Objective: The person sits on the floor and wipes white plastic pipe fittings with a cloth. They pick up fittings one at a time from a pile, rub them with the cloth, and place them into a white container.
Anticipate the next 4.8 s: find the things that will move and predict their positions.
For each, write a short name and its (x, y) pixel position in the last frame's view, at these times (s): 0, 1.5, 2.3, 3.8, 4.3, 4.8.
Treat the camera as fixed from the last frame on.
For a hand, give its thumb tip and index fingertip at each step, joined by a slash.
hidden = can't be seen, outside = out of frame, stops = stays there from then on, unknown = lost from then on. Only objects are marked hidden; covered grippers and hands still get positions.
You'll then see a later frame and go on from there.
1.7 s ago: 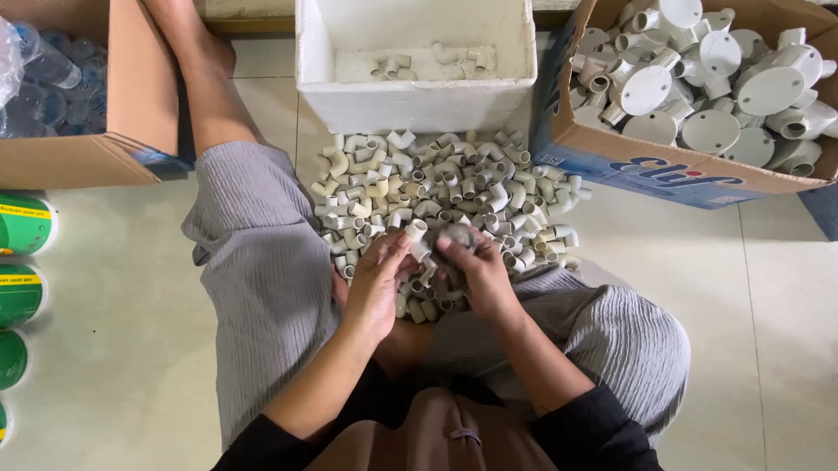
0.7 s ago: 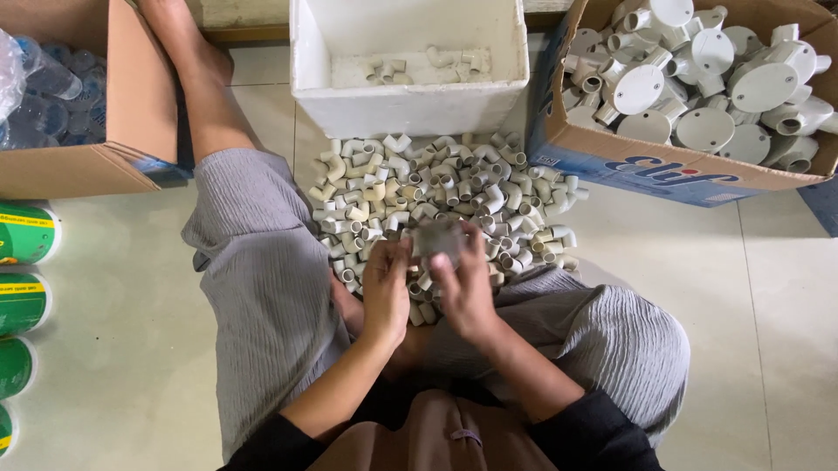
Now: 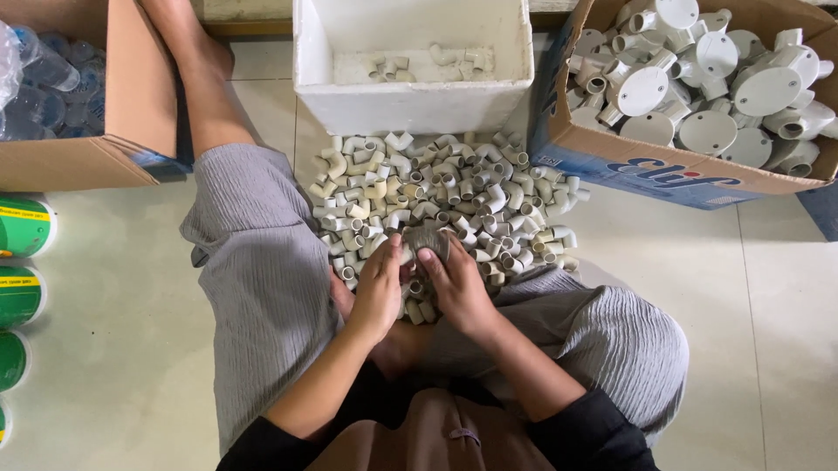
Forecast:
gray cloth: (427, 243) (465, 251) (439, 229) (415, 282) (432, 342) (432, 334)
white plastic elbow fitting: hidden hidden (418, 238) (395, 281) (394, 292) (405, 301)
left hand: (400, 232)/(418, 239) (425, 136)/(408, 126) (440, 244)/(430, 237) (398, 274)/(405, 280) (383, 291)/(393, 276) (405, 313)/(406, 287)
right hand: (420, 249)/(415, 249) (473, 216)/(457, 232) (440, 238)/(431, 210) (400, 298)/(411, 281) (416, 289)/(410, 288) (420, 281)/(413, 284)

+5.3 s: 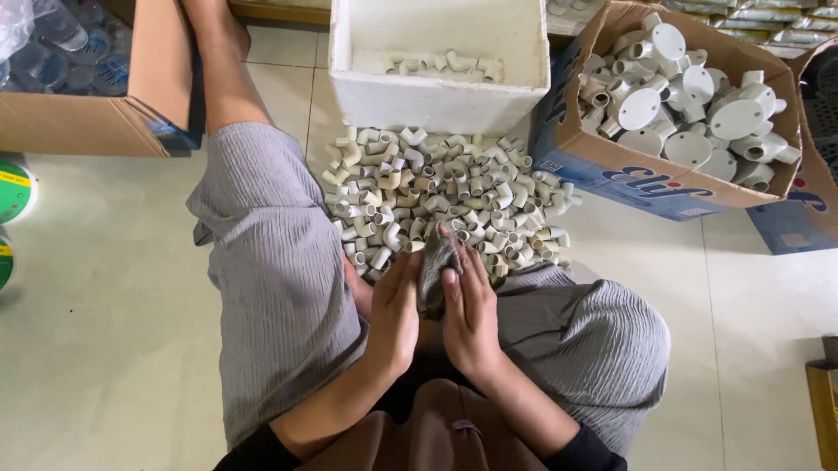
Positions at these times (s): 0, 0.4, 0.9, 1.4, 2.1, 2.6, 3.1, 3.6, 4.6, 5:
gray cloth: (437, 268) (454, 285) (456, 299) (462, 297) (461, 279) (499, 311) (490, 252) (489, 243) (459, 248) (454, 243)
white plastic elbow fitting: (444, 263) (446, 253) (447, 260) (445, 273) (435, 272) (486, 293) hidden hidden hidden hidden
cream plastic elbow fitting: hidden hidden hidden hidden hidden hidden hidden (413, 182) (410, 227) (408, 233)
left hand: (423, 247)/(445, 262) (445, 266)/(439, 258) (444, 268)/(446, 264) (450, 275)/(444, 272) (445, 277)/(446, 246) (468, 322)/(489, 317) (413, 148)/(402, 144) (430, 180)/(413, 186) (449, 238)/(426, 235) (449, 239)/(427, 239)
right hand: (449, 266)/(440, 227) (470, 272)/(455, 248) (466, 257)/(457, 237) (461, 261)/(458, 251) (453, 273)/(447, 249) (448, 266)/(434, 271) (490, 215)/(469, 228) (506, 208)/(482, 215) (474, 247)/(490, 236) (459, 242)/(459, 225)

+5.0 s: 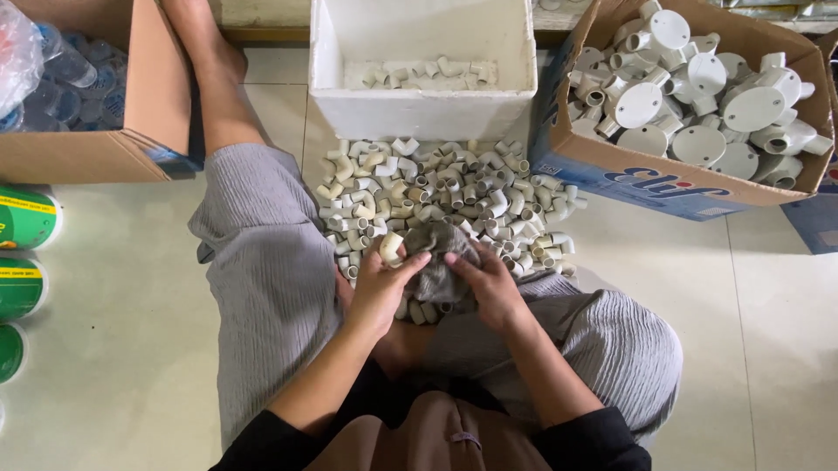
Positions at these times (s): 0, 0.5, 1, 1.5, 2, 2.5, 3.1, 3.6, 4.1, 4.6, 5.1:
gray cloth: (439, 258) (479, 244) (399, 249) (437, 261) (371, 250) (365, 261) (393, 271) (379, 254) (379, 273) (387, 263) (352, 246)
cream plastic elbow fitting: (392, 249) (417, 248) (379, 251) (337, 254) hidden hidden (258, 255) (282, 248) (294, 253) (286, 250) hidden
left hand: (433, 254)/(412, 254) (409, 235)/(426, 254) (365, 259)/(404, 271) (372, 253)/(390, 272) (352, 259)/(374, 285) (348, 243)/(361, 254) (348, 255)/(347, 243) (345, 245)/(354, 249) (354, 254)/(357, 246) (366, 260)/(357, 245) (354, 249)/(373, 257)
right hand: (441, 257)/(445, 238) (464, 248)/(472, 231) (400, 278)/(391, 243) (435, 235)/(430, 247) (377, 241)/(382, 247) (366, 268)/(358, 245) (364, 280)/(377, 277) (375, 251)/(372, 244) (388, 245)/(369, 228) (394, 242)/(393, 226) (358, 262)/(349, 229)

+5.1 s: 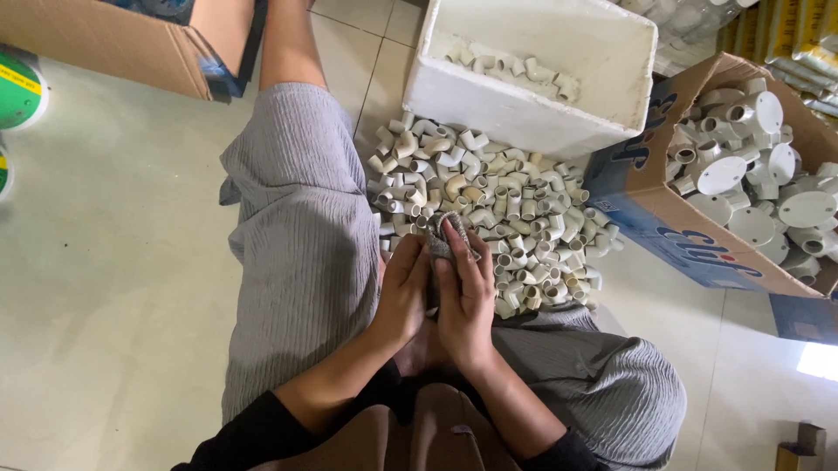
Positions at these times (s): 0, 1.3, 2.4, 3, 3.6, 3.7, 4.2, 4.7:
gray cloth: (443, 242) (491, 280) (536, 237) (505, 229) (501, 279) (504, 280) (498, 276) (492, 256)
cream plastic elbow fitting: hidden (451, 257) (447, 58) stops
cream plastic elbow fitting: hidden hidden hidden (473, 230) (467, 244) (462, 248) (470, 253) (446, 236)
left hand: (430, 242)/(445, 255) (468, 263)/(453, 249) (411, 207)/(398, 196) (487, 239)/(482, 228) (480, 249)/(473, 234) (475, 250)/(471, 240) (482, 263)/(479, 240) (453, 253)/(437, 234)
right hand: (443, 260)/(447, 224) (466, 235)/(462, 258) (547, 223)/(515, 214) (512, 231)/(497, 209) (478, 263)/(477, 238) (481, 270)/(482, 241) (472, 251)/(461, 258) (513, 225)/(487, 222)

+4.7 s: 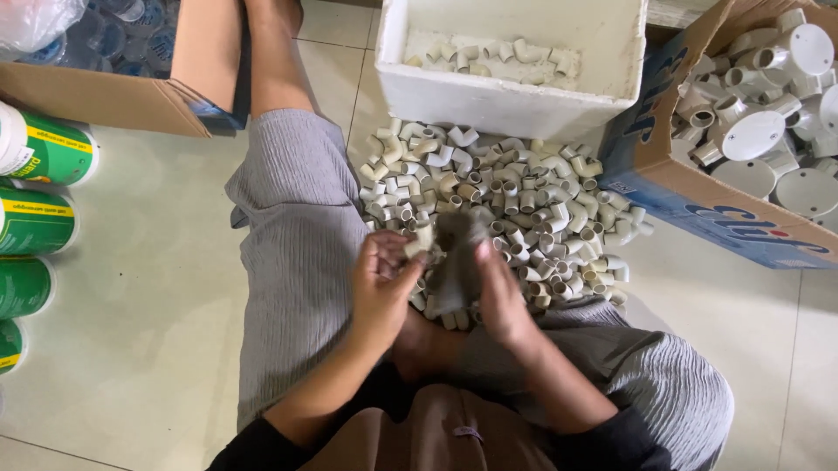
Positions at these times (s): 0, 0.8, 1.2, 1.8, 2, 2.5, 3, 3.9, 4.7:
gray cloth: (457, 259) (461, 297) (461, 267) (476, 303) (465, 292) (519, 269) (499, 259) (483, 265) (488, 288)
cream plastic elbow fitting: (419, 242) (435, 256) (441, 245) (452, 264) (450, 276) (466, 67) (468, 49) stops
white plastic elbow fitting: hidden hidden hidden hidden hidden hidden hidden (473, 258) (457, 268)
left hand: (423, 259)/(405, 241) (446, 260)/(444, 243) (447, 253)/(449, 242) (452, 275)/(453, 257) (450, 285)/(453, 260) (460, 104)/(440, 36) (379, 216)/(371, 196) (482, 274)/(473, 252) (452, 282)/(448, 263)
right hand: (464, 226)/(459, 223) (460, 261)/(442, 285) (431, 277)/(457, 248) (455, 255)/(447, 270) (452, 254)/(460, 252) (524, 234)/(494, 237) (497, 239)/(485, 233) (498, 242)/(485, 228) (479, 253)/(465, 258)

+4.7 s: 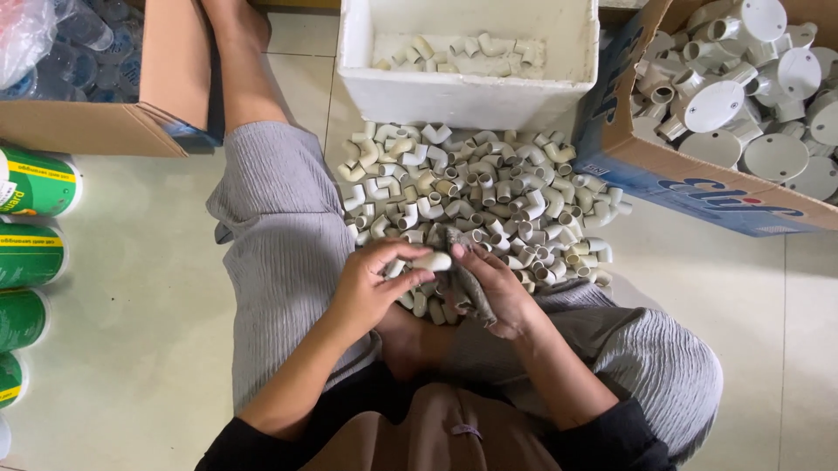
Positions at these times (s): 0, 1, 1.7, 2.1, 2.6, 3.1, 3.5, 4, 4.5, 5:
gray cloth: (467, 279) (474, 302) (462, 263) (459, 258) (450, 267) (453, 269) (473, 282) (474, 291) (562, 216) (534, 215)
white plastic elbow fitting: (433, 262) (441, 280) (433, 252) (448, 255) (428, 263) (428, 267) (433, 266) (501, 125) hidden hidden
left hand: (430, 276)/(425, 257) (441, 297)/(443, 261) (427, 247)/(431, 245) (446, 264)/(452, 259) (409, 251)/(435, 249) (421, 247)/(426, 245) (437, 267)/(430, 251) (483, 107)/(484, 138) (474, 227)/(477, 215) (474, 250)/(476, 227)
right hand: (455, 245)/(443, 251) (445, 270)/(441, 285) (450, 255)/(457, 239) (466, 241)/(454, 269) (446, 258)/(436, 245) (429, 265)/(432, 252) (446, 257)/(447, 272) (443, 249)/(439, 284) (546, 194)/(551, 199) (534, 207)/(539, 208)

